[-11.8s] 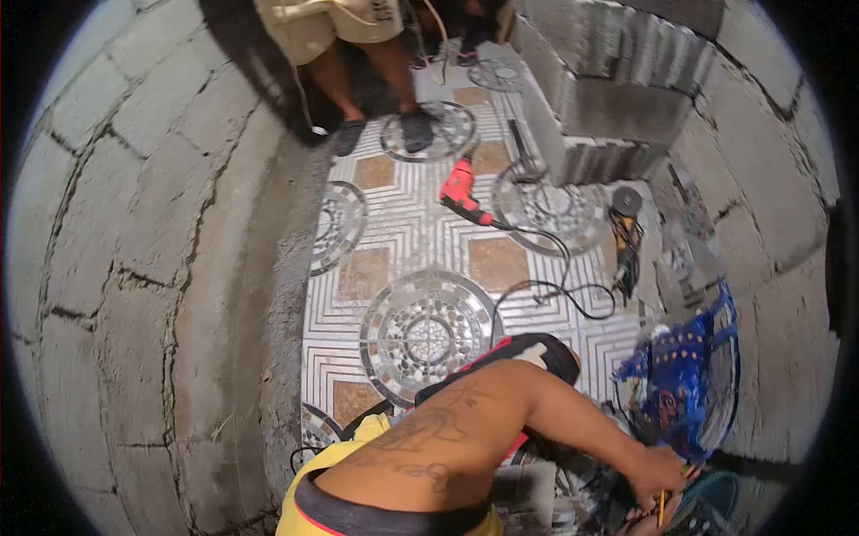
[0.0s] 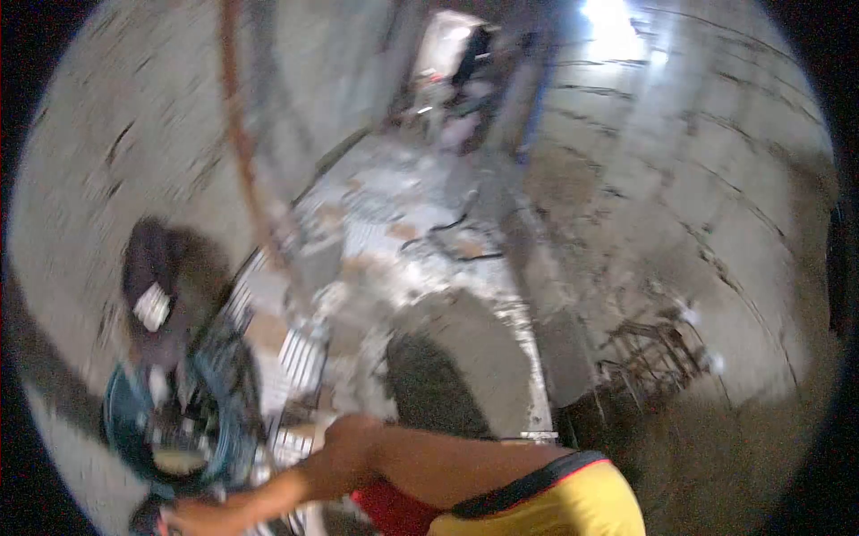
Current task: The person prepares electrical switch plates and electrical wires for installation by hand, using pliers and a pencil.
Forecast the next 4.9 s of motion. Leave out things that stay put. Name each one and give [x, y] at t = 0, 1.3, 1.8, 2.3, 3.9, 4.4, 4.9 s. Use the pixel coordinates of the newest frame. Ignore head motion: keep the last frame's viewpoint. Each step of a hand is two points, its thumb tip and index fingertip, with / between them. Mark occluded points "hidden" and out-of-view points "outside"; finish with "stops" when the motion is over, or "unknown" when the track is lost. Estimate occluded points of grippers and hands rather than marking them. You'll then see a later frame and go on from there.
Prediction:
black and orange utility knife: [164, 524] outside outside outside hidden hidden [651, 58]
left hand: outside/[173, 520] outside outside outside unknown
right hand: [178, 527]/[168, 524] outside outside outside unknown

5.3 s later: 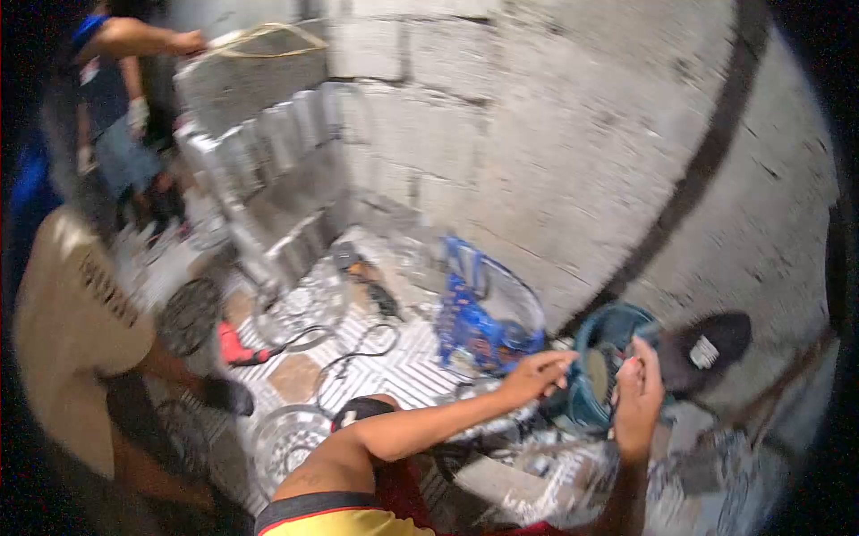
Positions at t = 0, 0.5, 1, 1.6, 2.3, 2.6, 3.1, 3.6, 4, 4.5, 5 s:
yellow pencil: [553, 364] [543, 344] [552, 356] [549, 356] [545, 358] [542, 352] [541, 355] [537, 360] stops
black and orange utility knife: [639, 370] [595, 353] [570, 372] [566, 369] [562, 364] [573, 353] [560, 365] [560, 363] [559, 361] [577, 351] [558, 359]
left hand: [569, 365]/[575, 357] [548, 344]/[556, 328] [554, 353]/[563, 341] [549, 350]/[549, 367] [546, 346]/[546, 363] [545, 345]/[549, 351] [544, 347]/[550, 356] [543, 349]/[546, 357] [543, 348]/[545, 354] [544, 344]/[549, 336] [539, 346]/[544, 341]
right hand: [633, 369]/[639, 348] [590, 352]/[595, 330] [565, 377]/[577, 347] [561, 375]/[569, 347] [557, 371]/[562, 347] [566, 363]/[575, 336] [555, 373]/[562, 343] [556, 369]/[561, 343] [556, 369]/[562, 341] [567, 359]/[579, 330] [553, 368]/[560, 337]

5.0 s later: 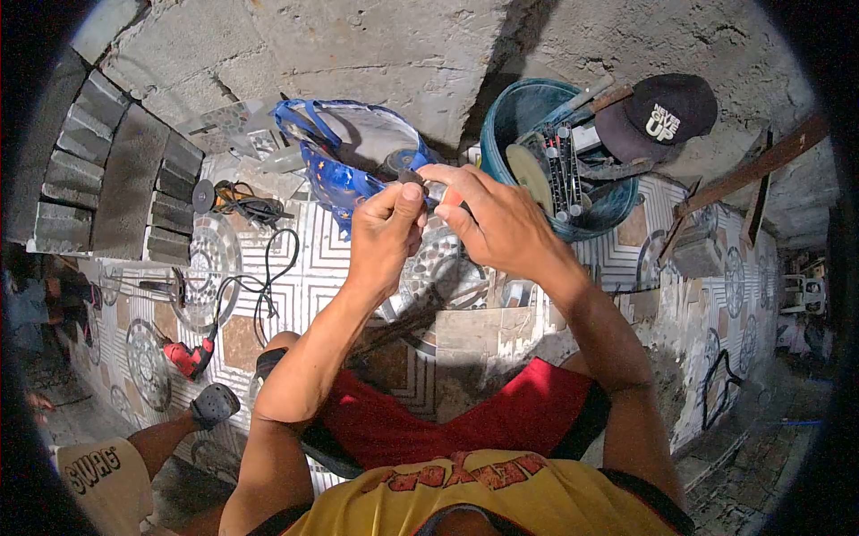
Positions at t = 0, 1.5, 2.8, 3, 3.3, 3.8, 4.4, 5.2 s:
black and orange utility knife: [450, 197] [456, 191] [444, 200] [444, 200] [471, 168] [443, 201] [407, 162] [427, 176]
left hand: [414, 188]/[426, 174] [416, 186]/[426, 165] [411, 185]/[427, 184] [409, 187]/[425, 191] [414, 183]/[424, 166] [411, 186]/[425, 172] [416, 189]/[427, 187] [390, 178]/[396, 168]
right hand: [448, 213]/[436, 163] [457, 202]/[450, 151] [442, 212]/[433, 169] [442, 212]/[432, 174] [460, 184]/[458, 140] [442, 216]/[429, 168] [399, 210]/[407, 176] [426, 183]/[415, 159]

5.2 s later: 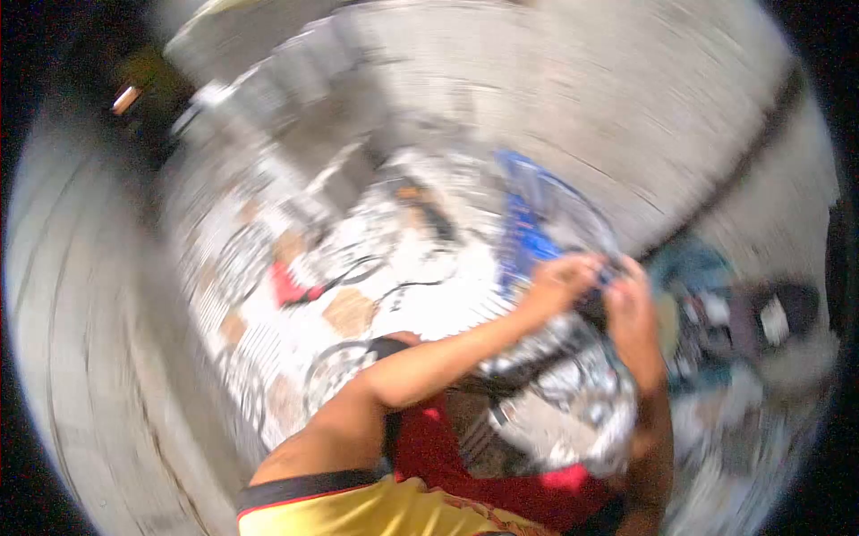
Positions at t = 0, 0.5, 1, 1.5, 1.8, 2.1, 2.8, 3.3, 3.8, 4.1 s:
yellow pencil: hidden [576, 279] [583, 285] [592, 283] [604, 299] [607, 300] [597, 308] stops
black and orange utility knife: [616, 287] [635, 288] [649, 293] [649, 302] [631, 315] [627, 318] [625, 315] stops
left hand: [587, 271]/[590, 266] [587, 275]/[600, 267] [595, 283]/[609, 274] [601, 283]/[611, 267] [608, 298]/[620, 281] [612, 293]/[620, 283] [606, 291]/[609, 304] [605, 291]/[609, 301] stops
right hand: [614, 291]/[613, 269] [633, 288]/[638, 267] [644, 291]/[644, 275] [649, 302]/[652, 281] [626, 318]/[640, 284] [621, 325]/[632, 291] [618, 320]/[628, 294] [614, 320]/[625, 291] stops

